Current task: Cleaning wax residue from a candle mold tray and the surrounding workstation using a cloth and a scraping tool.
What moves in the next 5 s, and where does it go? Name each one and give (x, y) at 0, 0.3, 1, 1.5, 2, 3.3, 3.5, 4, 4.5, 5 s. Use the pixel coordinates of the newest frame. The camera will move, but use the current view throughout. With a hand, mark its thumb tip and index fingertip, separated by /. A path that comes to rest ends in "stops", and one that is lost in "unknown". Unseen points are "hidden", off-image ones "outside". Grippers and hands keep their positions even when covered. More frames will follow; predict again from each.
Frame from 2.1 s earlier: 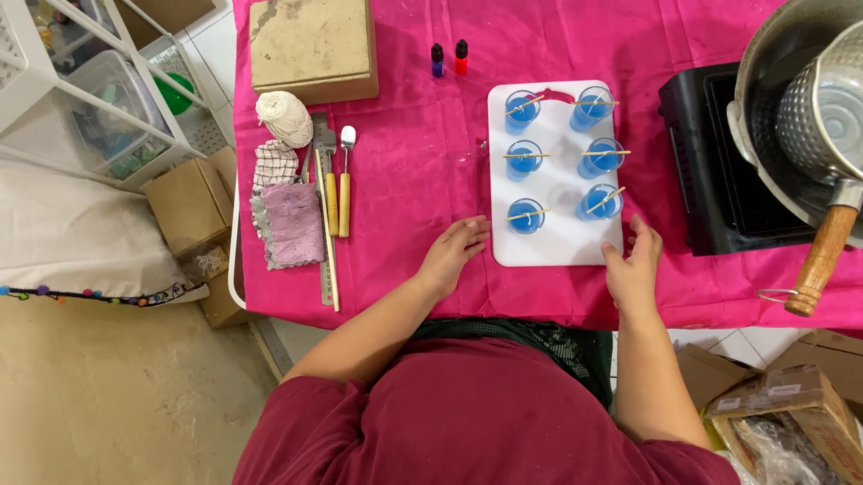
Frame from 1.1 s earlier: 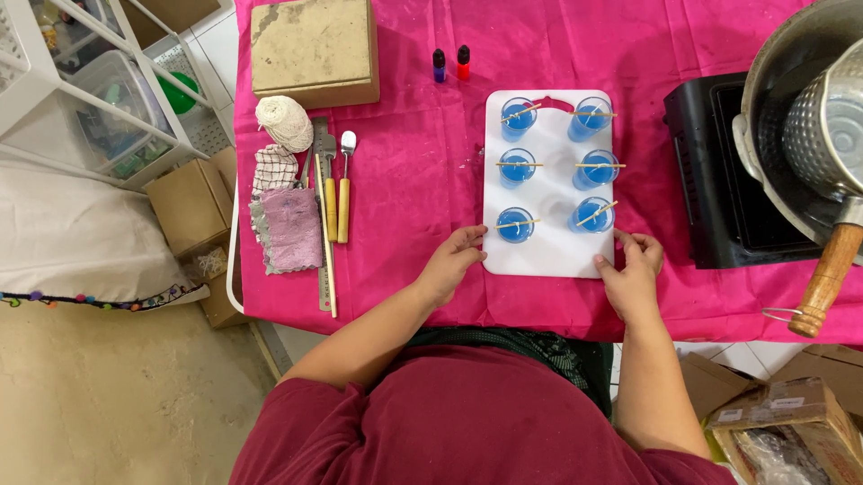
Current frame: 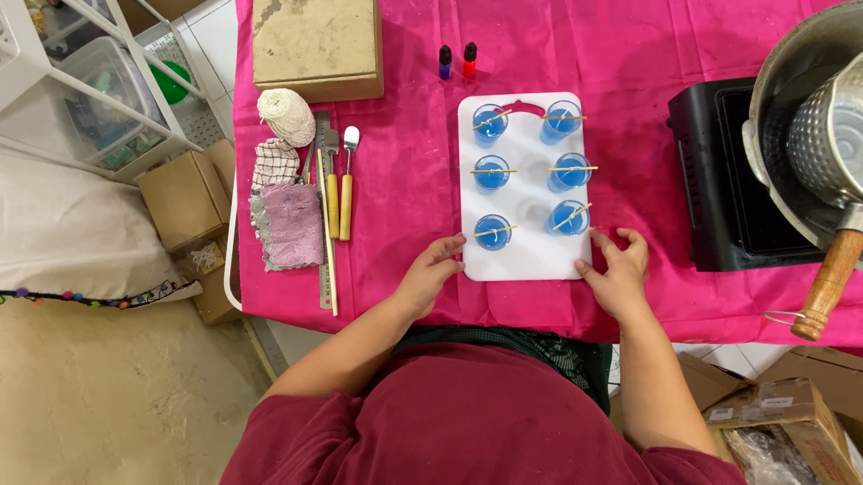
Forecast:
white plastic cutting board: (525, 187) (518, 188) (500, 192) stops
wide metal scraper with wooden handle: (332, 190) (332, 190) (332, 190) (332, 190) (330, 189) (370, 191) (406, 224) (462, 290) (512, 280) (489, 311)
glass of blue wax with wick stick: (569, 218) (562, 219) (545, 222) stops
left hand: (462, 268)/(464, 239) (453, 268)/(456, 239) (437, 275)/(440, 244) (429, 268)/(433, 245) (353, 223)/(347, 229) (375, 222)/(370, 199) (409, 252)/(408, 232) (478, 311)/(473, 283) (442, 289)/(437, 249) (433, 273)/(422, 261)
right hand: (579, 264)/(592, 234) (571, 266)/(586, 234) (557, 268)/(569, 234) (553, 267)/(564, 232) (591, 231)/(583, 251) (585, 239)/(598, 227) (592, 240)/(607, 228) (520, 320)/(510, 280) (543, 319)/(561, 303) (520, 347)/(525, 327)

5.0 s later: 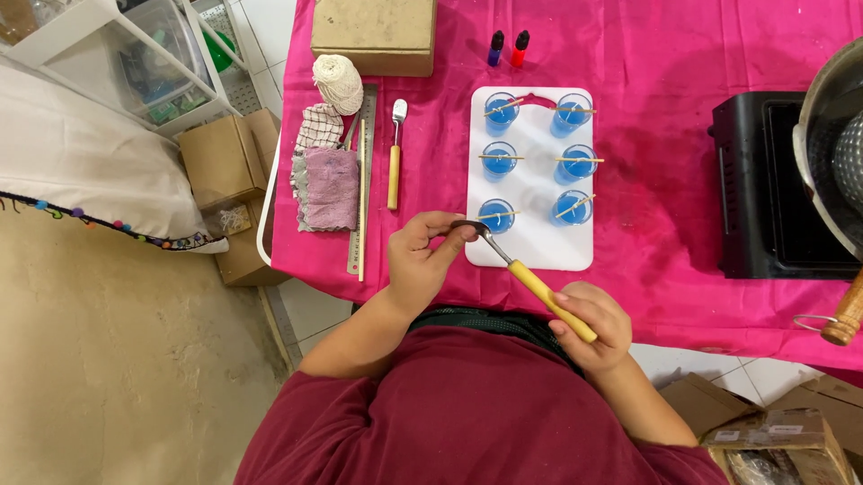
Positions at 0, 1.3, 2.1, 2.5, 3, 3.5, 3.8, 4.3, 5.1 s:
wide metal scraper with wooden handle: (523, 273) (521, 248) (503, 254) (478, 285) (494, 289) (484, 290) (496, 294) (489, 296) (624, 244)
checkered cloth: (320, 127) (320, 125) (451, 213) (446, 268) (463, 262) (442, 250) (456, 247) (438, 250) (439, 184)
left hand: (472, 232)/(463, 219) (306, 141)/(297, 131) (410, 206)/(426, 202) (431, 256)/(442, 234) (452, 260)/(465, 242) (427, 234)/(431, 228) (436, 264)/(446, 239) (434, 236)/(435, 229) (422, 213)/(427, 173)
right hand: (548, 317)/(554, 297) (559, 284)/(563, 268) (537, 285)/(537, 267) (489, 317)/(484, 299) (509, 314)/(500, 298) (496, 323)/(492, 308) (510, 324)/(504, 304) (506, 331)/(500, 314) (650, 294)/(654, 276)

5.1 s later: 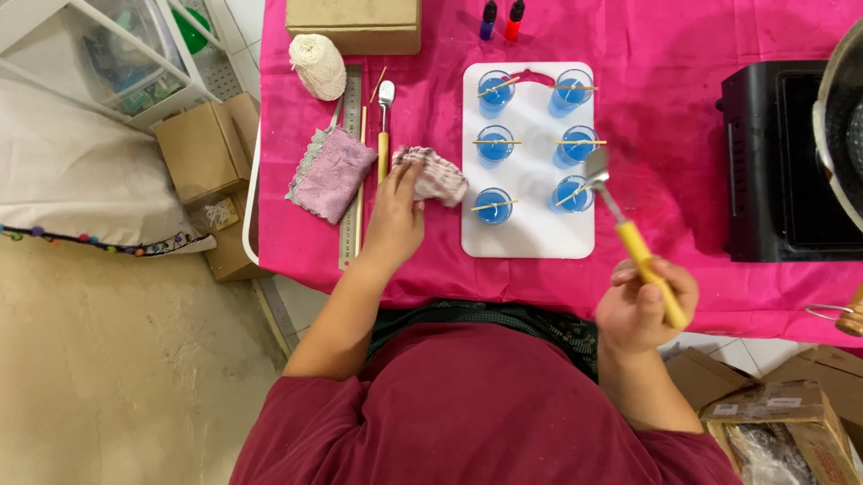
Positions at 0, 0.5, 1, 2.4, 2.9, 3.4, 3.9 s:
wide metal scraper with wooden handle: (631, 238) (717, 168) (682, 95) (645, 69) (666, 66) (714, 70) (630, 68)
checkered cloth: (433, 176) (447, 167) (452, 172) stops
left hand: (416, 208)/(419, 166) (434, 192)/(438, 163) (436, 190)/(440, 167) stops
right hand: (657, 289)/(662, 269) (741, 200)/(749, 190) (687, 122)/(706, 104) (653, 59)/(655, 58) (680, 57)/(681, 57) (699, 69)/(701, 66) (602, 70)/(609, 72)

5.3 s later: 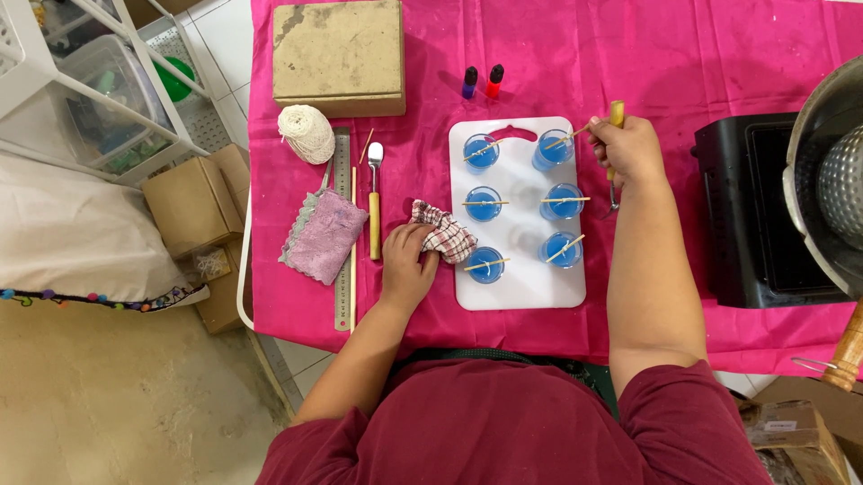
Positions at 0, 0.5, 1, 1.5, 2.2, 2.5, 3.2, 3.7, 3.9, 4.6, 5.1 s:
wide metal scraper with wooden handle: (615, 156) (607, 158) (607, 161) (661, 130) (603, 288) (524, 343) (495, 350) (532, 339) (566, 306) (582, 292) (609, 274)
checkered cloth: (445, 233) (445, 234) (446, 234) (443, 232) (411, 235) (463, 300) (448, 308) (398, 261) (407, 233) (420, 231) (420, 231)
left hand: (430, 250)/(434, 229) (431, 251)/(435, 229) (431, 251)/(435, 229) (429, 250)/(433, 227) (390, 249)/(394, 236) (457, 313)/(446, 269) (420, 310)/(438, 290) (379, 273)/(383, 249) (393, 256)/(392, 222) (492, 288)/(472, 245) (488, 282)/(471, 247)
right hand: (595, 120)/(593, 129) (587, 123)/(587, 133) (582, 124)/(582, 135) (635, 117)/(637, 117) (642, 308)/(640, 303) (532, 363)/(535, 354) (510, 379)/(504, 372) (549, 371)/(552, 363) (586, 342)/(598, 340) (596, 307)/(624, 305) (633, 288)/(678, 278)

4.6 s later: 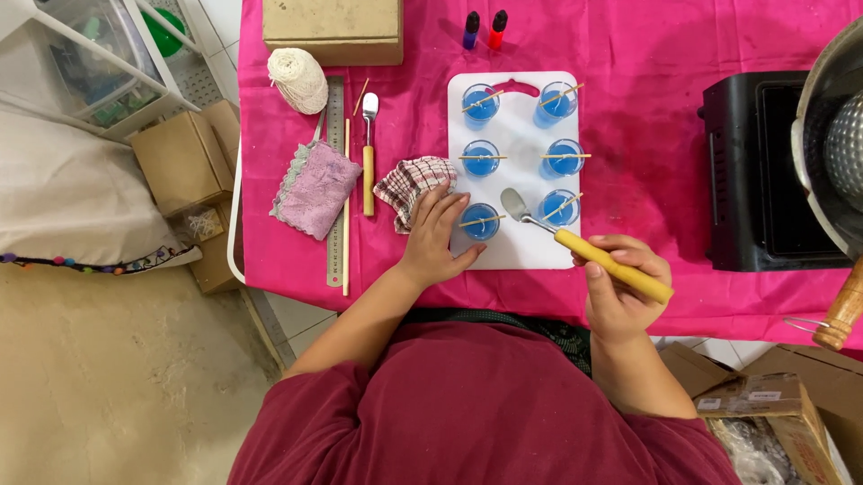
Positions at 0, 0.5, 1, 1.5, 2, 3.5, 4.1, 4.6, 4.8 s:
wide metal scraper with wooden handle: (580, 245) (608, 223) (616, 222) (582, 215) (628, 192) (588, 203) (578, 223) (571, 240) (609, 235)
glass of blue wax with wick stick: (560, 207) (560, 207) (560, 207) (560, 207) (560, 207) (562, 208) (555, 230) (551, 245) (555, 247)
left hand: (488, 245)/(469, 198) (484, 240)/(468, 202) (484, 240)/(469, 204) (485, 242)/(470, 203) (487, 241)/(471, 202) (489, 244)/(473, 205) (493, 257)/(478, 222) (531, 282)/(532, 246) (540, 281)/(547, 240)
right hand: (593, 260)/(621, 259) (632, 237)/(679, 226) (643, 228)/(683, 216) (594, 215)/(630, 194) (618, 196)/(613, 182) (561, 232)/(591, 172) (563, 257)/(570, 189) (558, 268)/(553, 206) (585, 254)/(590, 215)

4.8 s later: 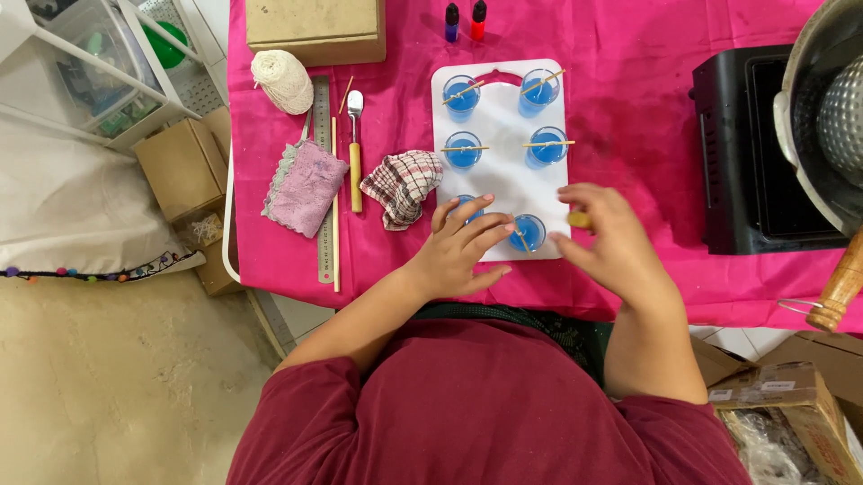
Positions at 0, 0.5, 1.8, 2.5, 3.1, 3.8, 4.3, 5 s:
wide metal scraper with wooden handle: (581, 220) (629, 258) (573, 244) stops
left hand: (513, 268)/(516, 226) (528, 256)/(528, 200) (517, 256)/(513, 222) stops
right hand: (558, 240)/(561, 200) (653, 292)/(643, 259) (583, 238)/(584, 240) (583, 236)/(584, 237) (589, 242)/(589, 245) stops

